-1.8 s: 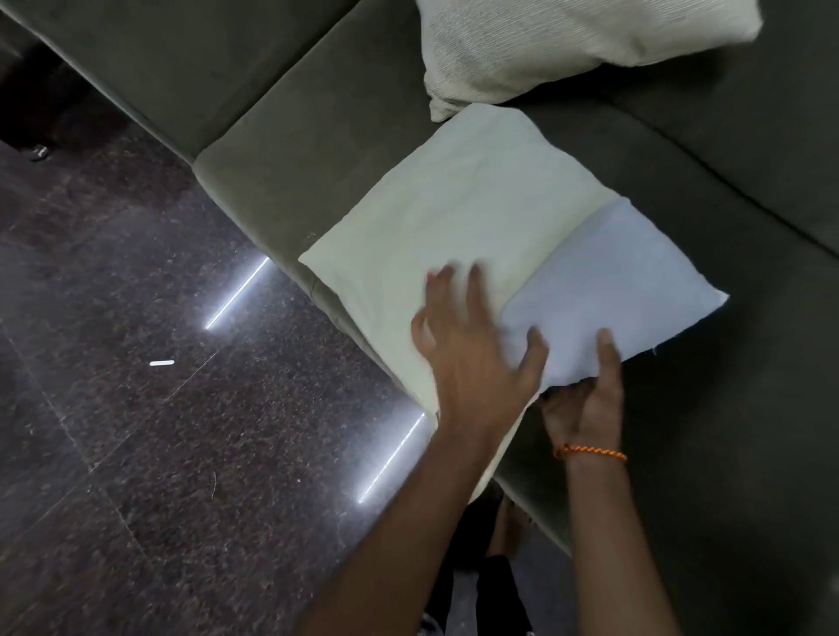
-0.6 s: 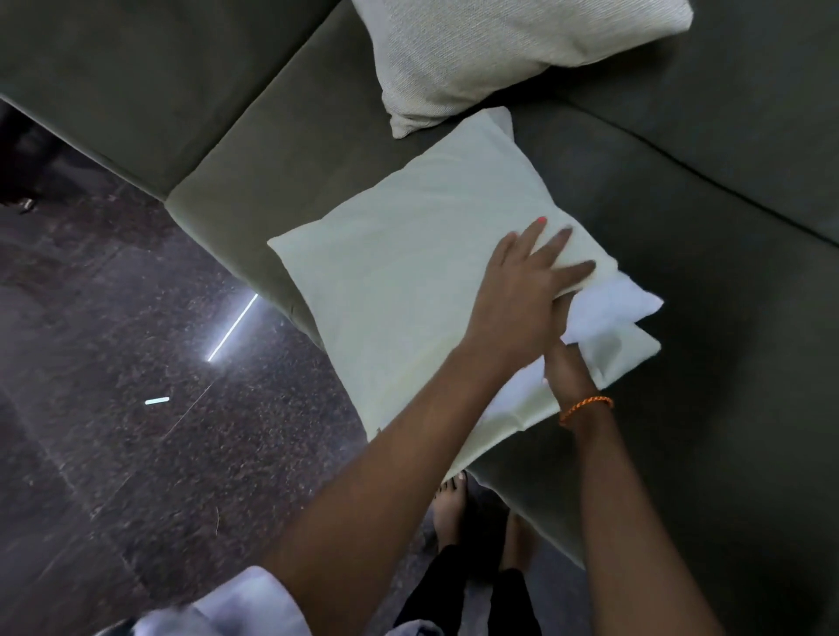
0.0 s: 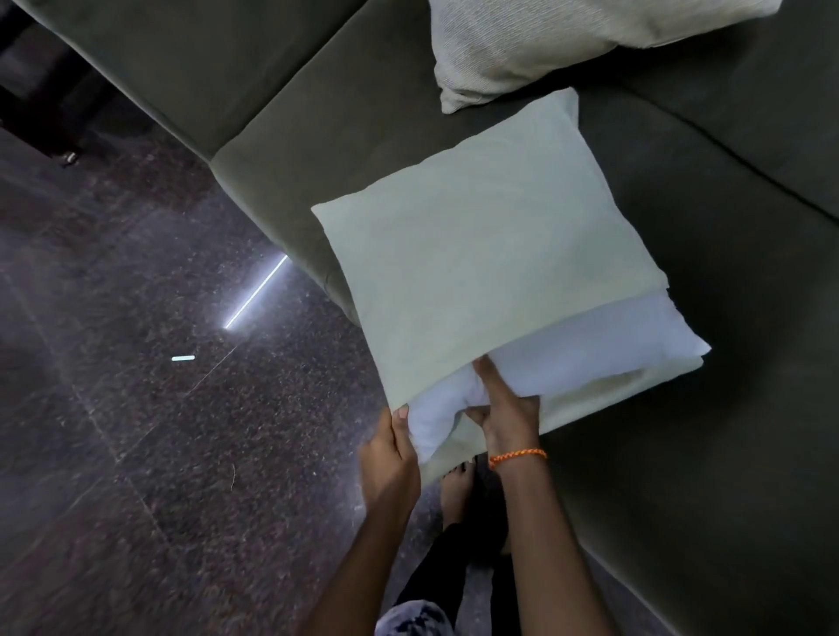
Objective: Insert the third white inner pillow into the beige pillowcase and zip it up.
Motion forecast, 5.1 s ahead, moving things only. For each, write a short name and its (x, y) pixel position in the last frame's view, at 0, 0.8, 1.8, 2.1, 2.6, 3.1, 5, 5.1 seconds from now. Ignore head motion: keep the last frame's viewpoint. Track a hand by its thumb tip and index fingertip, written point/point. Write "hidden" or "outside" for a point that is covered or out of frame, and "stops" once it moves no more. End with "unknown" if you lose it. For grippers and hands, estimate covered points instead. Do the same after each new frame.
white inner pillow: (551, 357) (562, 370) (513, 367) (512, 369) (535, 372) (540, 369) hidden (540, 377)
beige zippered pillowcase: (492, 256) (486, 272) (491, 263) (499, 257) (496, 270) (501, 270) (504, 252) (502, 252)
left hand: (397, 405)/(407, 414) (433, 401)/(363, 382) (630, 376)/(664, 341) (681, 400)/(632, 359) (667, 464)/(653, 380) (641, 451)/(630, 425) (557, 312)/(542, 262) (560, 324)/(541, 267)
right hand: (468, 353)/(486, 344) (428, 466)/(427, 441) (692, 361)/(696, 364) (721, 342)/(718, 343) (682, 376)/(699, 371) (701, 375)/(717, 358) unknown

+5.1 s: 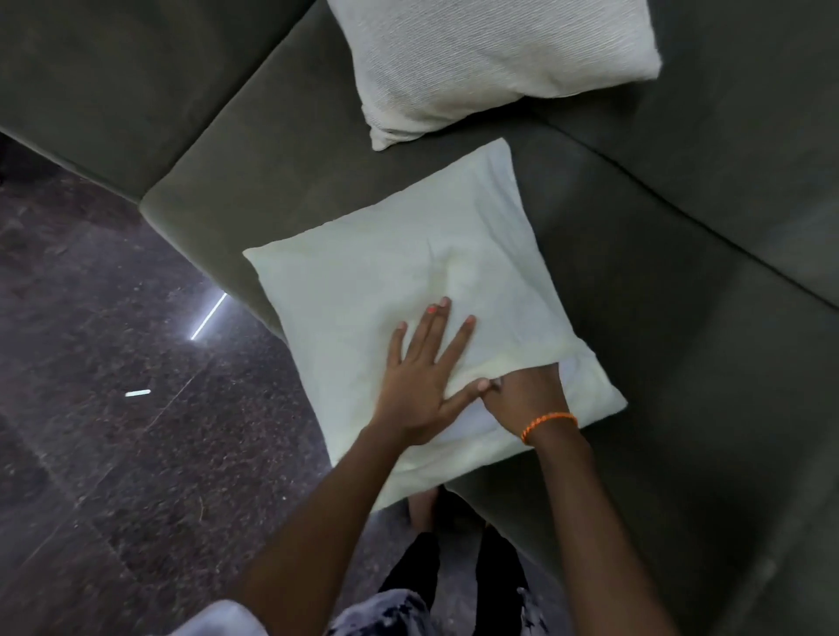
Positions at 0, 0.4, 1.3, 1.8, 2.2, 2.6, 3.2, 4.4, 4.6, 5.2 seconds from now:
white inner pillow: (478, 407) (414, 435) (414, 435) (414, 435) (414, 435) (414, 435) (414, 435) hidden hidden hidden
beige zippered pillowcase: (426, 302) (430, 319) (440, 306) (440, 304) (446, 301) (445, 301) (444, 305) (426, 322) stops
left hand: (479, 373)/(463, 315) (538, 370)/(498, 329) (581, 345)/(559, 346) (590, 347)/(576, 340) (585, 357)/(566, 341) (580, 361)/(568, 349) (557, 367)/(547, 350) (371, 443)/(348, 457) (311, 465)/(286, 480) (315, 455)/(292, 459)
right hand: (481, 375)/(481, 344) (596, 359)/(592, 339) (589, 360)/(586, 357) (575, 337)/(567, 341) (570, 344)/(574, 345) (571, 340)/(563, 340) (576, 334)/(570, 339) (487, 384)/(489, 411) (492, 379)/(489, 404) (488, 386)/(486, 412)

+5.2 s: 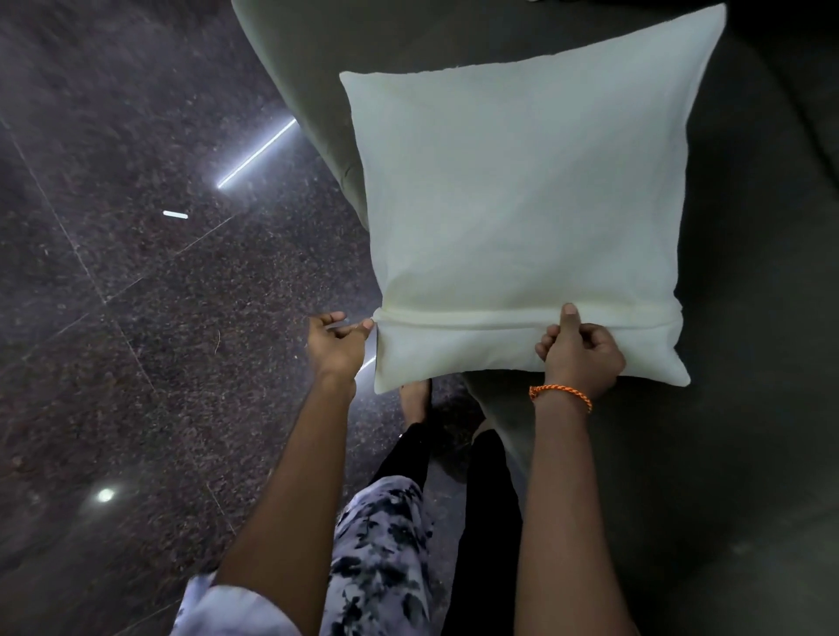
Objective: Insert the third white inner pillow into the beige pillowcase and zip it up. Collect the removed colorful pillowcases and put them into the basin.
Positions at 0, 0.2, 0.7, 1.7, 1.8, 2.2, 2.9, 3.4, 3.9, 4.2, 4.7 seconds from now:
beige zippered pillowcase: (527, 216) (526, 220) (533, 218) outside outside outside outside outside outside outside outside
left hand: (368, 320)/(345, 316) (401, 329)/(397, 328) (447, 321)/(430, 310) unknown
right hand: (571, 307)/(562, 331) (574, 302)/(586, 327) (477, 383)/(540, 282) unknown

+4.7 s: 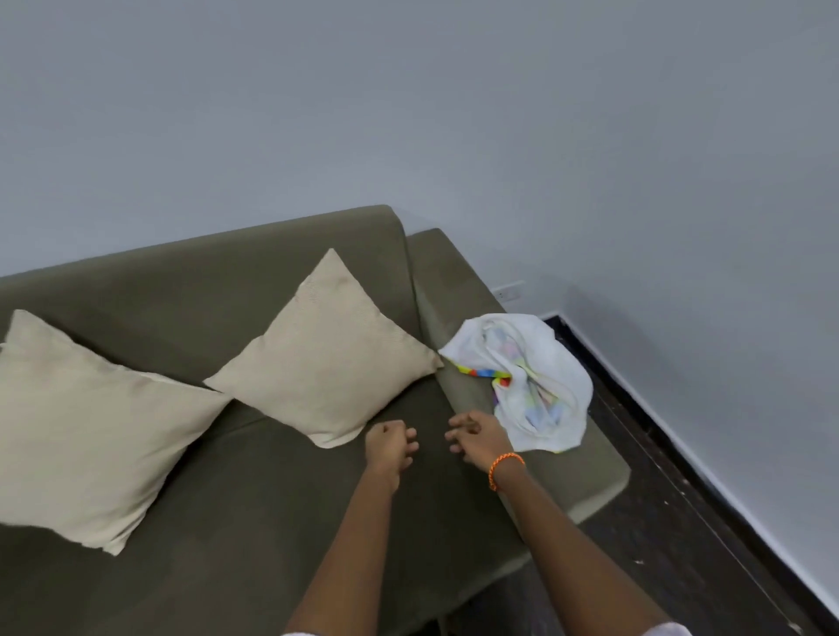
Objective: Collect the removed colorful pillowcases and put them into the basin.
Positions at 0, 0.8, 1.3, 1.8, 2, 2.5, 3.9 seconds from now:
white pillowcase with colorful print: (522, 378) (486, 394) (484, 395) (427, 367) (368, 416) (218, 590) outside
left hand: (405, 426)/(411, 425) (563, 350)/(482, 352) (539, 364)/(538, 360) (468, 327)/(453, 363) (408, 384)/(406, 388) outside outside
right hand: (462, 435)/(457, 429) (601, 362)/(610, 363) (545, 334)/(547, 341) (481, 333)/(468, 340) (430, 382)/(414, 393) outside outside

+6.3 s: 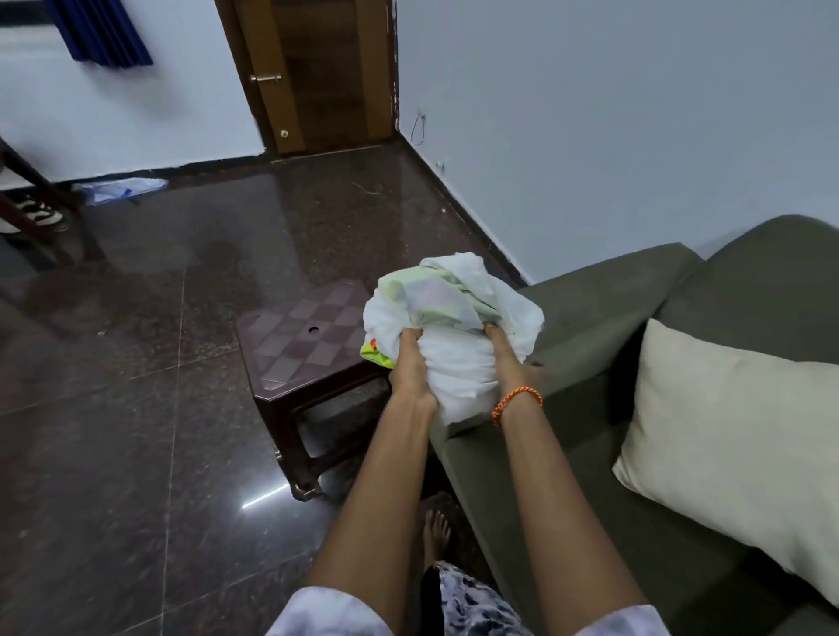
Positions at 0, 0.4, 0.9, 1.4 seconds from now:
white pillowcase with colorful print: (448, 308) (454, 250) (465, 259) (442, 306)
bunch of white printed pillowcases: (456, 380) (454, 273) (450, 236) (434, 272)
left hand: (431, 322)/(451, 330) (427, 257)/(446, 276) (433, 259)/(449, 281) (422, 307)/(439, 327)
right hand: (492, 313)/(507, 348) (471, 255)/(462, 268) (474, 249)/(489, 274) (449, 302)/(451, 312)

